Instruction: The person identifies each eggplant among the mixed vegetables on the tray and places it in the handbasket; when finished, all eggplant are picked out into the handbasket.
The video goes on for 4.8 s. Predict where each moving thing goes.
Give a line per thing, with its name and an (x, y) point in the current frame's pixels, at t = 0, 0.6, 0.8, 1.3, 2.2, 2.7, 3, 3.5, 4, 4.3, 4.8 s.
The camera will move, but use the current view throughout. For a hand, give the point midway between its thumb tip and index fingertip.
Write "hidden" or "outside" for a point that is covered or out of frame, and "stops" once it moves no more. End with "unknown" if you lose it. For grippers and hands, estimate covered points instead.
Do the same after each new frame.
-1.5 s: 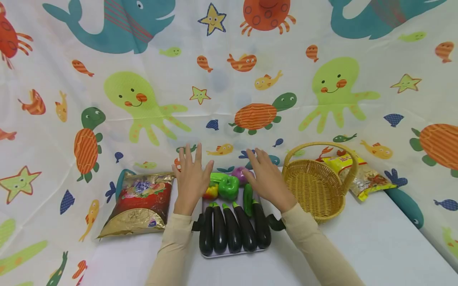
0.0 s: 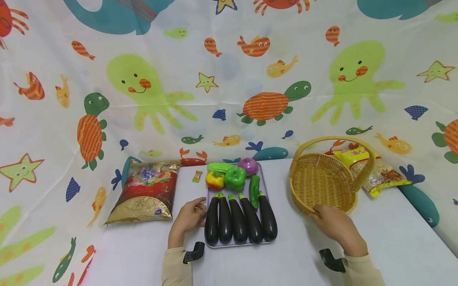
wicker handbasket: (323, 183) (326, 192) stops
right hand: (309, 219) (314, 231) (316, 235) (314, 230) (259, 202) (257, 203) (257, 205) (257, 203) (256, 201) (257, 198) (253, 195)

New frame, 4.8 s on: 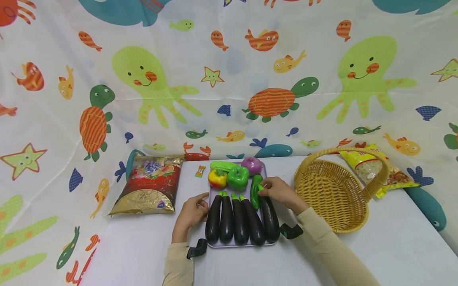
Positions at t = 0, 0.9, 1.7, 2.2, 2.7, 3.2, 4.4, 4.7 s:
dark purple eggplant: (270, 217) (271, 213) (275, 206) (295, 224) (318, 199) (315, 191) (311, 198) (310, 199)
right hand: (255, 192) (261, 185) (279, 179) (301, 191) (326, 172) (318, 164) (302, 175) (301, 177)

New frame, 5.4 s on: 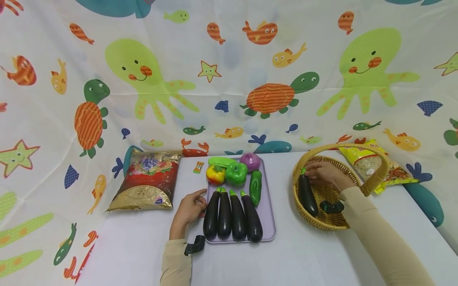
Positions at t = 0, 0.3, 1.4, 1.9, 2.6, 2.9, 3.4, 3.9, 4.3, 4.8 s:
dark purple eggplant: (307, 195) (308, 196) (324, 193) stops
dark purple eggplant: (252, 218) (252, 218) (252, 218) (252, 218) (252, 218) (253, 218) (252, 217) (256, 215) (257, 214) (259, 212)
right hand: (302, 173) (303, 174) (311, 190) (271, 213) (241, 198) (241, 200) (242, 201) (243, 195) (243, 193) (246, 189)

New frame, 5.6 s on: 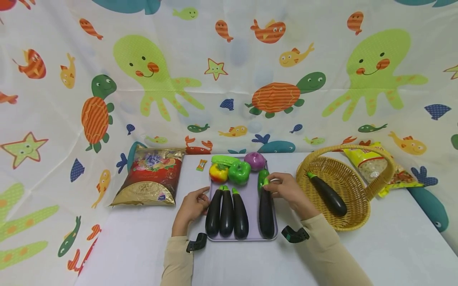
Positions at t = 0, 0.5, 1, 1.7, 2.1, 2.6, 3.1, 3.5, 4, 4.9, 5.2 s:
dark purple eggplant: (266, 211) (261, 208) (277, 223) (331, 222) (331, 198) (323, 193) (317, 198) stops
right hand: (261, 186) (269, 180) (285, 187) (333, 183) (330, 166) (315, 166) (307, 175) (309, 176) (303, 174) stops

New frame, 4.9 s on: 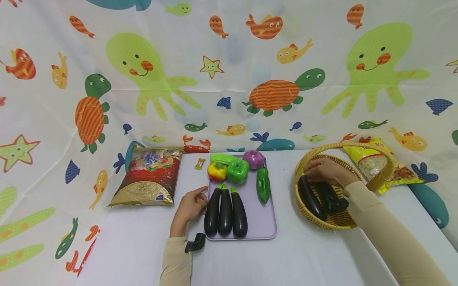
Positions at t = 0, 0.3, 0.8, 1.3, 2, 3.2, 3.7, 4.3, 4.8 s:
dark purple eggplant: (239, 213) (239, 213) (239, 213) (239, 213) (239, 213) (247, 219) (249, 216) (252, 214) (258, 216)
right hand: (301, 174) (304, 172) (317, 179) (282, 204) (230, 196) (239, 198) (245, 192) (252, 190) (259, 188)

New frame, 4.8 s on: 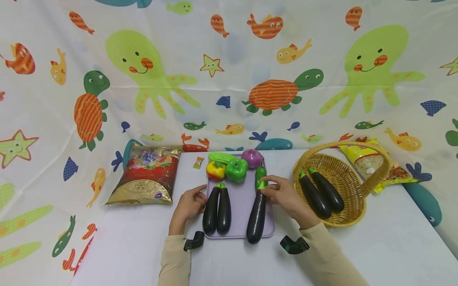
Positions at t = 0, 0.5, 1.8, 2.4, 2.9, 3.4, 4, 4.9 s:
dark purple eggplant: (257, 214) (296, 224) (316, 193) (313, 197) (315, 195) stops
right hand: (257, 187) (290, 187) (305, 168) (298, 177) (303, 172) stops

